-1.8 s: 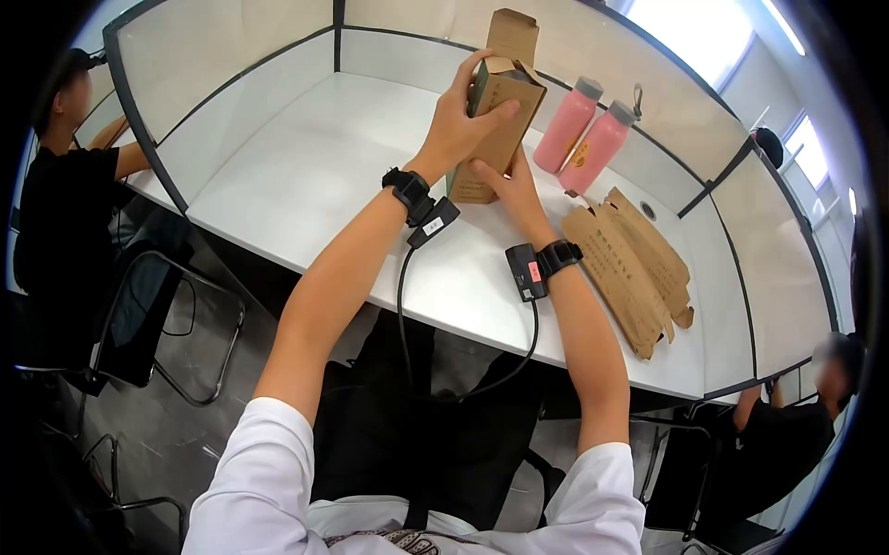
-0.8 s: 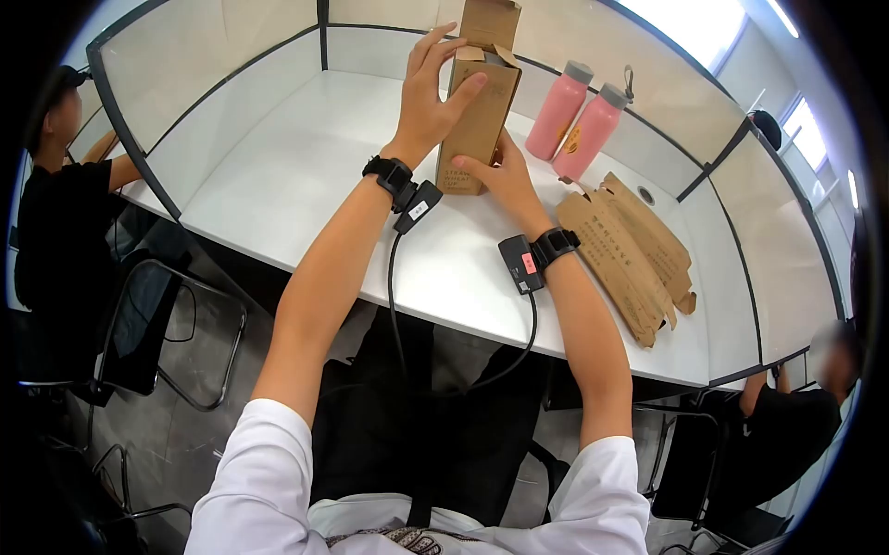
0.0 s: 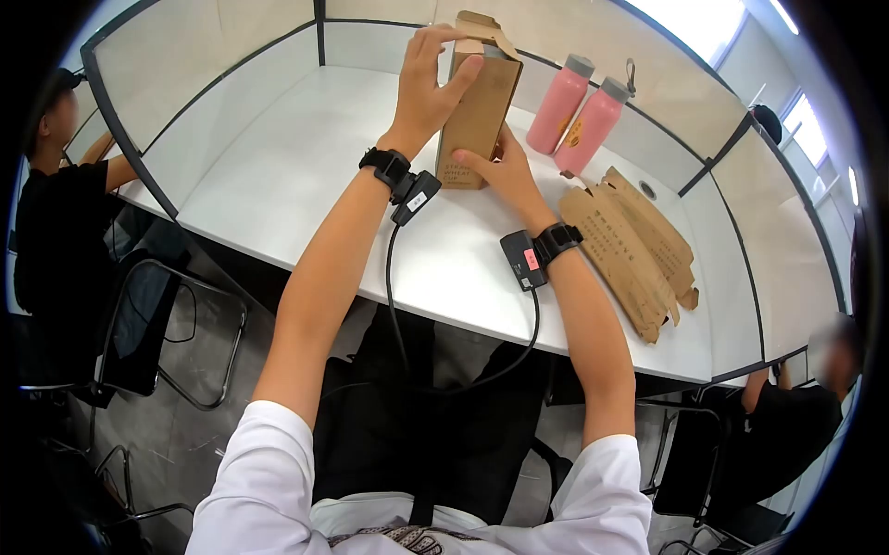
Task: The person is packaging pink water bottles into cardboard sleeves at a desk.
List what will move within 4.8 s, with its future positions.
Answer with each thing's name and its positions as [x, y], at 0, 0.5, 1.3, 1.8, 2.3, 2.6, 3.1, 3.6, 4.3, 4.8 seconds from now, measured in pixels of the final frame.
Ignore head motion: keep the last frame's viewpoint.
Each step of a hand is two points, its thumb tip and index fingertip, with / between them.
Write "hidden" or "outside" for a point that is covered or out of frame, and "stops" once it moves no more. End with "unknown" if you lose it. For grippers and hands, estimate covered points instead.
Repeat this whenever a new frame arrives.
brown cardboard box with green side: [476, 111] [477, 115] [481, 113] [476, 108] [485, 105] [491, 99] [491, 90] [481, 95] [470, 114] [465, 120]
left hand: [481, 62]/[462, 35] [476, 60]/[469, 40] [476, 63]/[480, 41] [465, 57]/[455, 34] [491, 76]/[476, 42] [503, 84]/[510, 55] [512, 101]/[484, 32] [474, 122]/[480, 69] [455, 131]/[479, 91] [448, 130]/[476, 93]
right hand: [455, 158]/[476, 117] [456, 155]/[476, 120] [454, 154]/[479, 118] [454, 156]/[485, 121] [456, 156]/[496, 117] [459, 153]/[501, 112] [466, 149]/[503, 117] [513, 133]/[530, 119] [510, 120]/[515, 115] [496, 133]/[520, 126]

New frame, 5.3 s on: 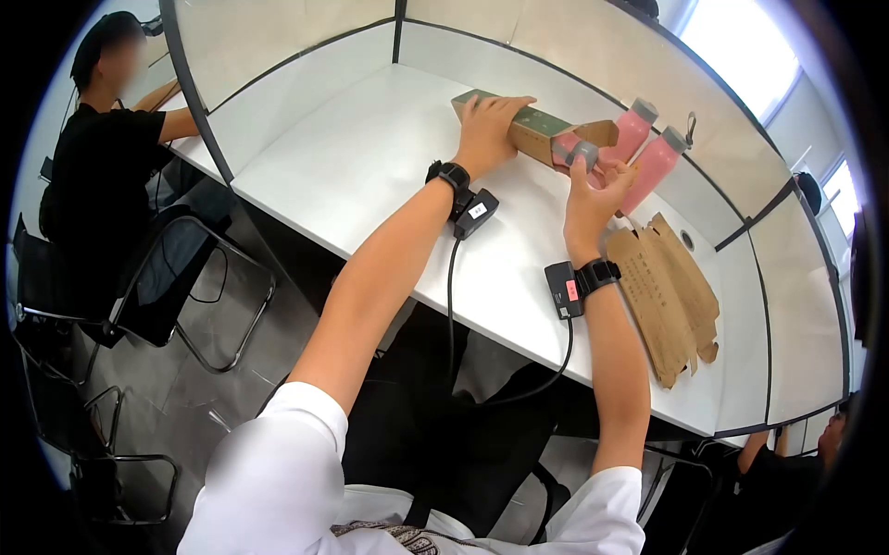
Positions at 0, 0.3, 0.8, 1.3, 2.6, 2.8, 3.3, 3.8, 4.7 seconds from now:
brown cardboard box with green side: [531, 128] [526, 131] [532, 130] [538, 127] [514, 72] [505, 80] [512, 82] [501, 100] [498, 119]
pink bottle with grey strap cap: [569, 148] [566, 155] [580, 151] [583, 149] [622, 165] [598, 157] [599, 150] stops
left hand: [511, 144]/[533, 101] [507, 145]/[530, 104] [511, 144]/[533, 110] [514, 145]/[533, 104] [516, 112]/[483, 62] [525, 108]/[480, 62] [533, 115]/[487, 69] [521, 95]/[486, 73] [476, 100]/[471, 97]
right hand: [578, 153]/[604, 154] [563, 155]/[574, 153] [597, 166]/[611, 158] [588, 155]/[596, 154] [609, 160]/[643, 155] [581, 157]/[620, 147] [582, 174]/[621, 161] [554, 175]/[554, 166] [530, 171]/[547, 141]

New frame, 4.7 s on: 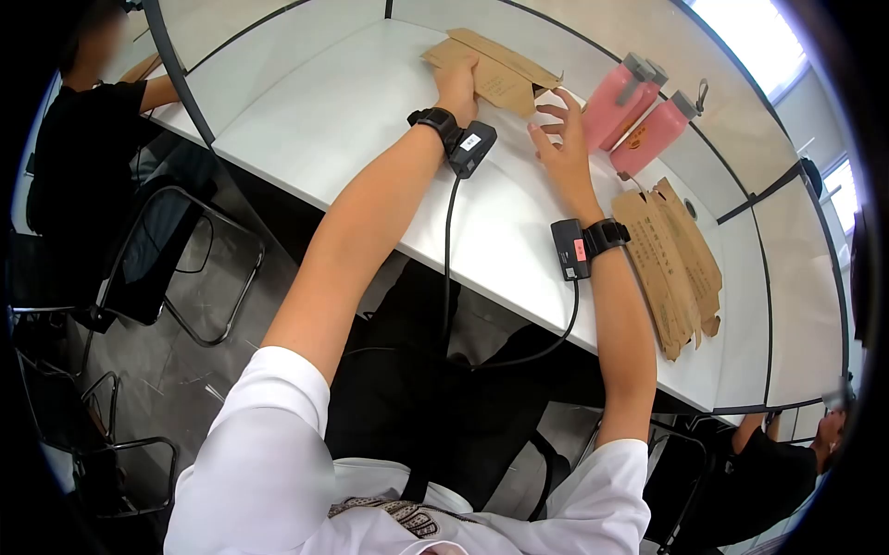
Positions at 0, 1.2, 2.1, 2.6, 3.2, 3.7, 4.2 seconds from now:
brown cardboard box with green side: [497, 72] [510, 67] [499, 61] [505, 54] [509, 74] [501, 56] [532, 36]
left hand: [474, 52]/[469, 50] [513, 53]/[470, 45] [509, 61]/[477, 50] [525, 63]/[479, 28] [522, 76]/[480, 49] [505, 66]/[475, 47] [554, 88]/[520, 56]
right hand: [533, 124]/[551, 94] [545, 128]/[538, 109] [594, 132]/[593, 115] [585, 127]/[630, 116] [573, 123]/[607, 120] stops

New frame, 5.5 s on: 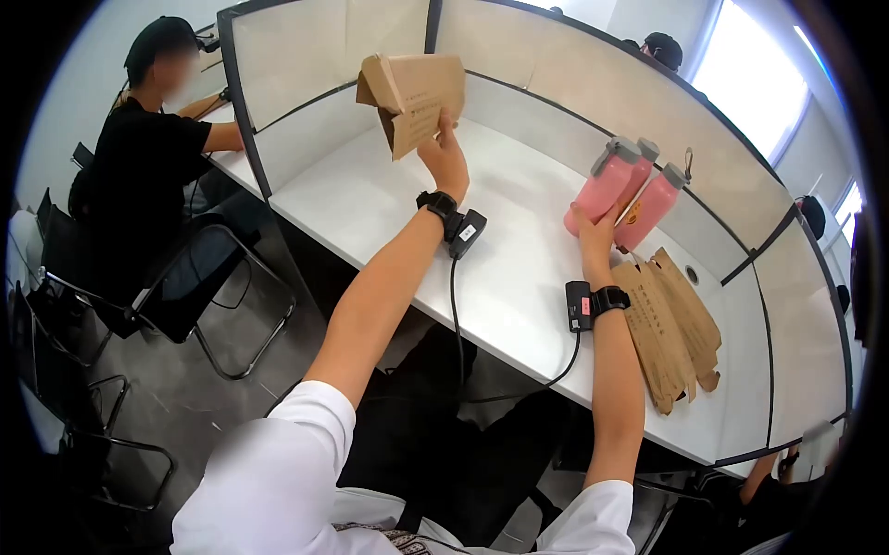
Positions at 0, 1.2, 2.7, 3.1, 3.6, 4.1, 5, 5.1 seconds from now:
brown cardboard box with green side: [415, 97] [148, 115] [211, 119] [216, 94] hidden hidden hidden hidden
pink bottle with grey strap cap: [601, 187] [602, 185] [602, 187] [602, 186] [604, 187] [601, 186] [449, 158] [426, 154]
left hand: [446, 110]/[446, 114] [187, 99]/[191, 93] [240, 135]/[234, 135] [239, 130]/[247, 126] [240, 135]/[248, 135] [236, 150]/[236, 149] [472, 172]/[436, 117] [449, 158]/[411, 111]
right hand: [574, 203]/[605, 196] [577, 205]/[611, 195] [577, 204]/[608, 195] [576, 204]/[611, 195] [577, 205]/[611, 195] [574, 204]/[609, 194] [539, 227]/[519, 211] [546, 224]/[528, 210]

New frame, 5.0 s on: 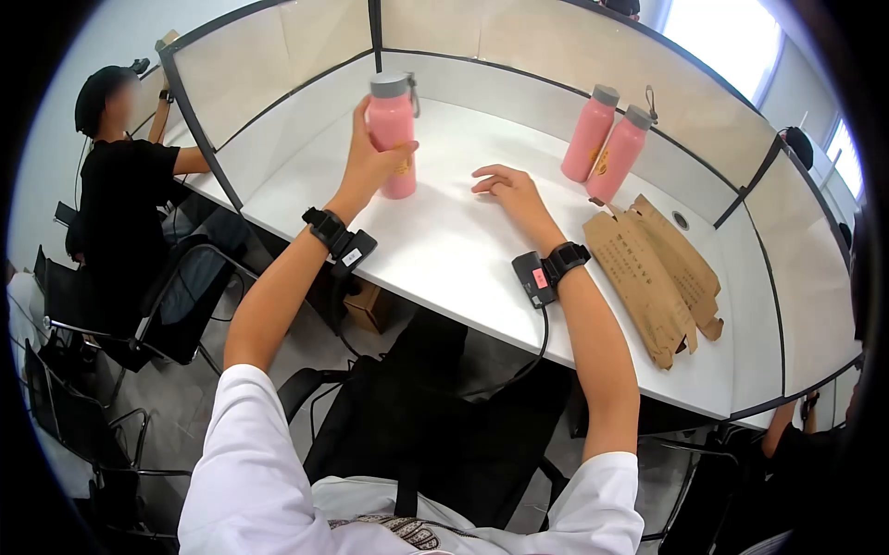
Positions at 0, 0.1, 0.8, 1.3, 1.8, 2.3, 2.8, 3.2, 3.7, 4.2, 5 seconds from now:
pink bottle with grey strap cap: [393, 137] [369, 138] [178, 148] [169, 152] [180, 158] [188, 150] hidden hidden hidden hidden hidden
left hand: [416, 147]/[375, 100] [391, 138]/[350, 100] [194, 117]/[140, 150] [194, 135]/[146, 157] [202, 144]/[163, 163] [197, 140]/[182, 143] [196, 142]/[210, 136] [195, 155]/[207, 148] [260, 108]/[263, 106] [474, 136]/[477, 142] [491, 140]/[496, 148]

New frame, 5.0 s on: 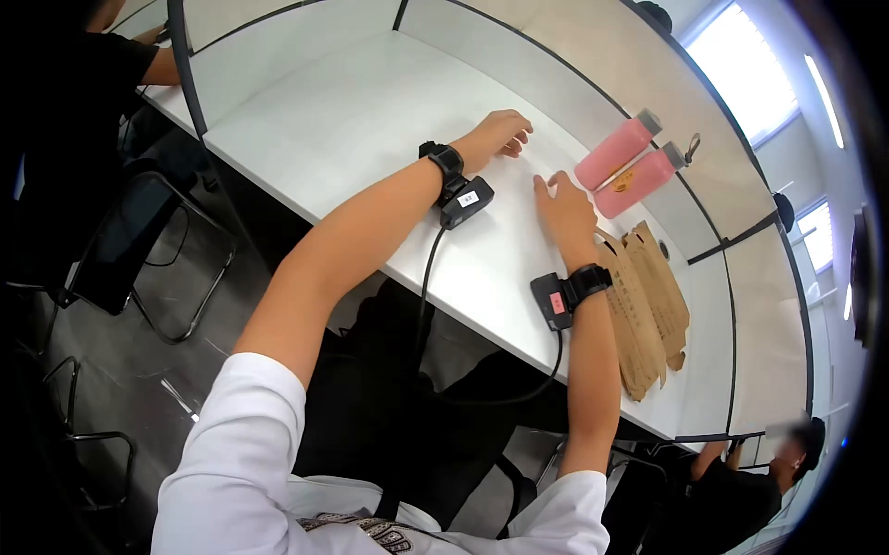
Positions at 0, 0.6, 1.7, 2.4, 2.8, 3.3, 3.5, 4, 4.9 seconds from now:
flat brown cardboard sleeve: [631, 319] [631, 319] [596, 232] [570, 123] [566, 115] [541, 78] [559, 82] [538, 104] [532, 57]
left hand: [528, 124]/[529, 133] [533, 132]/[535, 142] [536, 161]/[552, 150] [475, 67]/[466, 61] [572, 184]/[554, 110] [525, 111]/[510, 77] [534, 111]/[517, 76] [546, 111]/[518, 81] [543, 98]/[519, 82]
right hand: [538, 181]/[552, 191] [524, 186]/[537, 174] [586, 163]/[573, 156] [567, 165]/[577, 155] [526, 179]/[580, 131] [551, 164]/[604, 139] [569, 161]/[617, 147] [567, 160]/[594, 141] [570, 154]/[581, 137]

